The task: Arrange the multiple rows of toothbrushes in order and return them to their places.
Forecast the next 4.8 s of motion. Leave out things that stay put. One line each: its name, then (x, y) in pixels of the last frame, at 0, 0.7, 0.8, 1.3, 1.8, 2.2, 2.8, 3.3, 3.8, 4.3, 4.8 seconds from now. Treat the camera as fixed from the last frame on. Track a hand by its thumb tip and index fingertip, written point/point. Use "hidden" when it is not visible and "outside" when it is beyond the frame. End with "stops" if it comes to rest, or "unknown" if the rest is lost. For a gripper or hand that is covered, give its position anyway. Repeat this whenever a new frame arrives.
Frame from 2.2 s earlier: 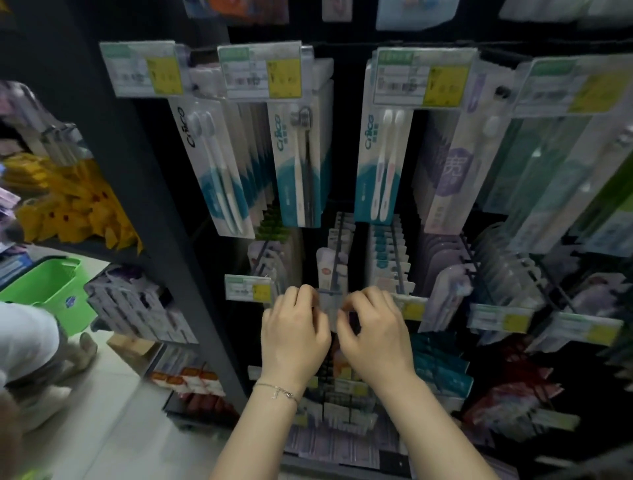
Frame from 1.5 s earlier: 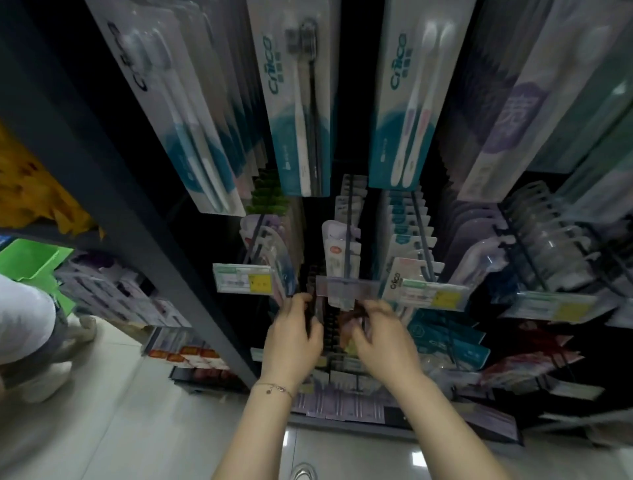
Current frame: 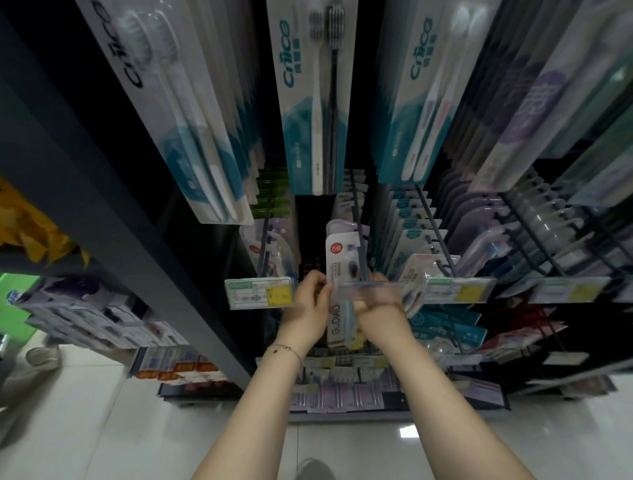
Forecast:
white Gudiao single toothbrush pack: (342, 287) (334, 325) (338, 336) (419, 368) (578, 281) outside outside outside outside outside outside
left hand: (328, 281)/(332, 288) (325, 326)/(329, 317) (329, 337)/(333, 324) (383, 361)/(384, 351) (517, 290)/(519, 280) (597, 255)/(614, 252) outside outside outside outside outside
right hand: (355, 289)/(356, 273) (335, 325)/(336, 301) (338, 334)/(337, 310) (402, 360)/(398, 327) (534, 292)/(521, 269) (622, 251)/(623, 213) outside outside outside outside outside

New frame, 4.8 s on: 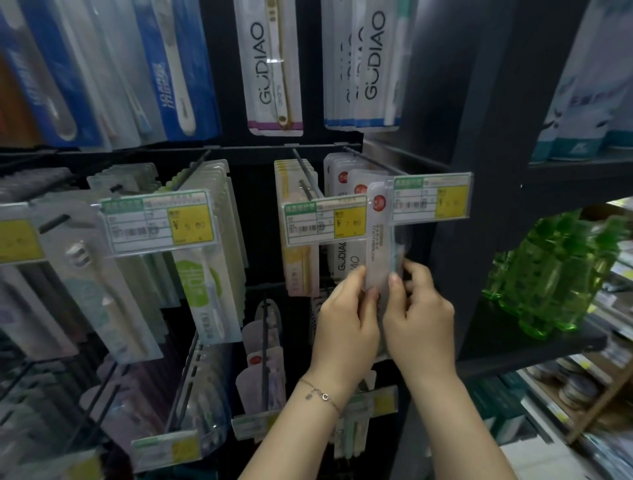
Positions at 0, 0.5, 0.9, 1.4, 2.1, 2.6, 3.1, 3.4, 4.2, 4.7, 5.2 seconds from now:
white Gudiao single toothbrush pack: (384, 255) (376, 276) stops
purple twin toothbrush pack: (260, 391) (260, 391) (260, 391) (260, 391) (260, 391) (256, 394) (251, 415) (252, 448) outside outside outside
Gudiao 10000 twin toothbrush pack: (263, 360) (263, 360) (263, 360) (263, 360) (263, 360) (263, 360) (265, 358) (262, 370) (265, 438) (251, 461) outside
left hand: (373, 286)/(375, 264) (335, 311)/(335, 302) (282, 356)/(279, 352) (272, 478)/(265, 470) (248, 467)/(242, 426) (255, 405)/(252, 401) (248, 398)/(249, 415) (245, 430)/(245, 443) outside outside outside
right hand: (395, 274)/(395, 257) (367, 311)/(373, 306) (362, 346)/(361, 341) (326, 419)/(325, 414) (277, 432)/(282, 407) (275, 373)/(275, 360) (284, 371)/(275, 369) (280, 375)/(274, 376) (293, 411)/(280, 409) (293, 422)/(281, 430) (260, 451)/(249, 458)

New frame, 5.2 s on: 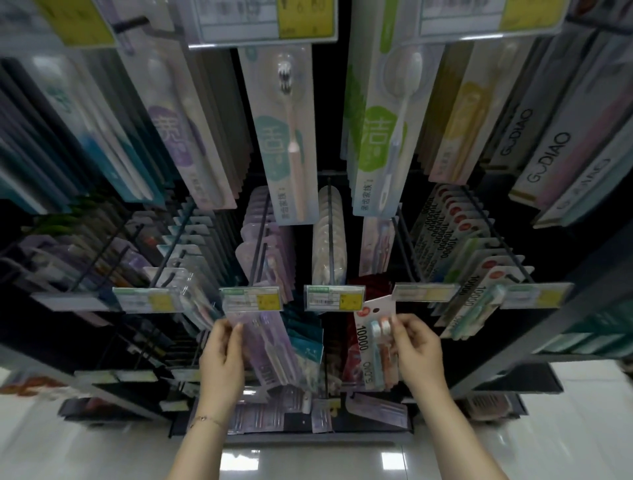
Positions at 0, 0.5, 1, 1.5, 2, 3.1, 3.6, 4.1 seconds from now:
purple twin toothbrush pack: (265, 344) (254, 338) (265, 318) (257, 278) (262, 277) stops
Gudiao 10000 twin toothbrush pack: (378, 344) (362, 353) (356, 352) (372, 352) (465, 355) (499, 329) (503, 329) (509, 331)
left hand: (239, 324)/(247, 328) (228, 316)/(238, 318) (244, 300)/(253, 293) (251, 296)/(254, 283) (271, 312)/(270, 317) (360, 338)/(360, 333) (471, 310)/(465, 295) (498, 295)/(502, 286)
right hand: (392, 319)/(384, 322) (377, 327)/(368, 331) (373, 328)/(365, 332) (389, 325)/(378, 333) (482, 328)/(469, 330) (519, 306)/(510, 301) (516, 300)/(508, 294) (522, 304)/(512, 299)

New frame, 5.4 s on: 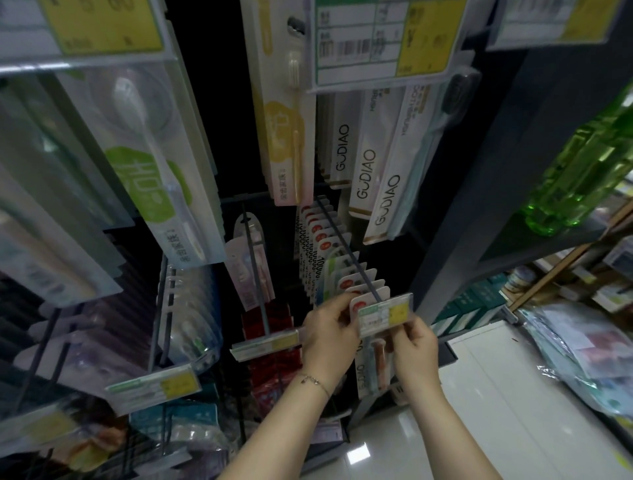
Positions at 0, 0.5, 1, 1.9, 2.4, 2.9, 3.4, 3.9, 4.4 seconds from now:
Gudiao 10000 twin toothbrush pack: (374, 348) (370, 354) (377, 366) (376, 369) (373, 366) (371, 353) (374, 356) (346, 324) (361, 311)
green-label pack with purple toothbrush: (336, 272) (336, 272) (336, 275) (327, 278) (302, 310) (291, 330) (286, 338) (277, 359) (284, 387)
left hand: (364, 306)/(368, 292) (349, 295)/(357, 299) (323, 276)/(326, 267) (312, 271)/(320, 274) (283, 301)/(286, 299) (273, 313)/(273, 308) (263, 332)/(269, 317) (251, 342)/(264, 332) (263, 351)/(269, 349)
right hand: (392, 315)/(382, 312) (389, 318)/(380, 316) (397, 329)/(385, 334) (393, 333)/(381, 339) (392, 324)/(382, 327) (390, 315)/(379, 315) (392, 311)/(380, 311) (378, 326)/(368, 313) (299, 351)/(294, 343)

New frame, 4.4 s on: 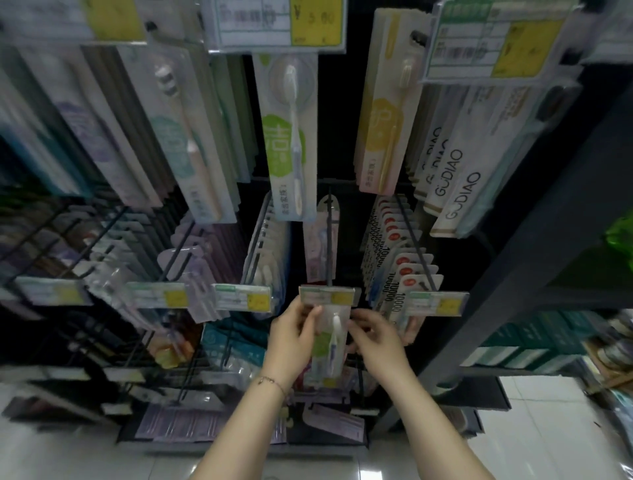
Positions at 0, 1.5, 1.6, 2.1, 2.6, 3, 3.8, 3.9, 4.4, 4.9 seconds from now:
green-label pack with purple toothbrush: (328, 341) (209, 314) (206, 301) (260, 224) (279, 163) (303, 156) (284, 141) stops
left hand: (319, 305)/(324, 304) (206, 306)/(208, 315) (202, 295)/(205, 305) (245, 212)/(251, 224) (265, 142)/(273, 141) (286, 134)/(294, 136) (302, 252)/(299, 229) (309, 274)/(308, 255) (321, 347)/(322, 339) (356, 316)/(357, 306)
right hand: (348, 318)/(345, 310) (258, 309)/(247, 301) (282, 315)/(272, 311) (298, 258)/(291, 249) (316, 185)/(300, 185) (335, 177)/(321, 182) (336, 251)/(343, 252) (336, 265)/(343, 269) (347, 335)/(351, 336) (396, 338)/(409, 321)

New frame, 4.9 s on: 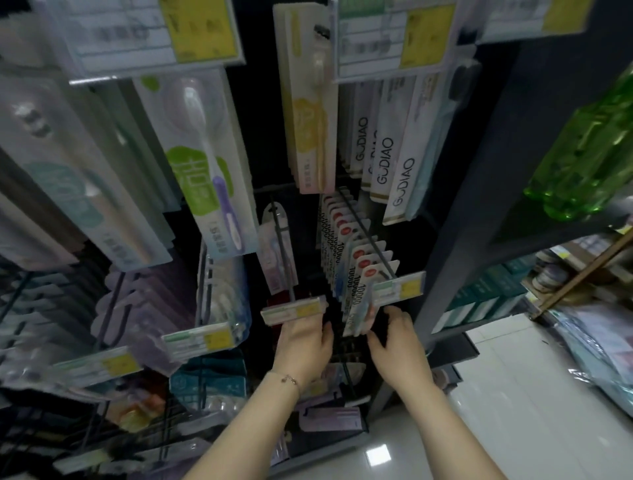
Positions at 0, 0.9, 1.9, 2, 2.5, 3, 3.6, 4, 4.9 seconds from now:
Gudiao 10000 twin toothbrush pack: (369, 299) (370, 299) (372, 293) (371, 293) (371, 298) (371, 295) (366, 298) (375, 310) (398, 340)
white pack with pale green toothbrush: hidden (349, 257) (326, 282) (323, 286) (311, 318) (314, 332) (316, 332) (315, 333) (314, 350)
bunch of Gudiao 10000 toothbrush packs: (361, 279) (363, 274) (362, 275) (362, 274) (361, 278) (360, 274) (357, 278) (363, 291) (377, 326)
left hand: (328, 319)/(327, 308) (342, 266)/(351, 262) (317, 269)/(316, 279) (314, 273)/(314, 279) (292, 312)/(300, 309) (300, 320)/(303, 326) (302, 315)/(306, 309) (303, 316)/(306, 312) (300, 323)/(304, 324)
right hand: (371, 329)/(379, 308) (360, 306)/(373, 270) (364, 301)/(372, 284) (363, 301)/(376, 278) (368, 312)/(380, 312) (366, 300)/(370, 298) (346, 301)/(359, 293) (354, 314)/(361, 288) (383, 341)/(380, 305)

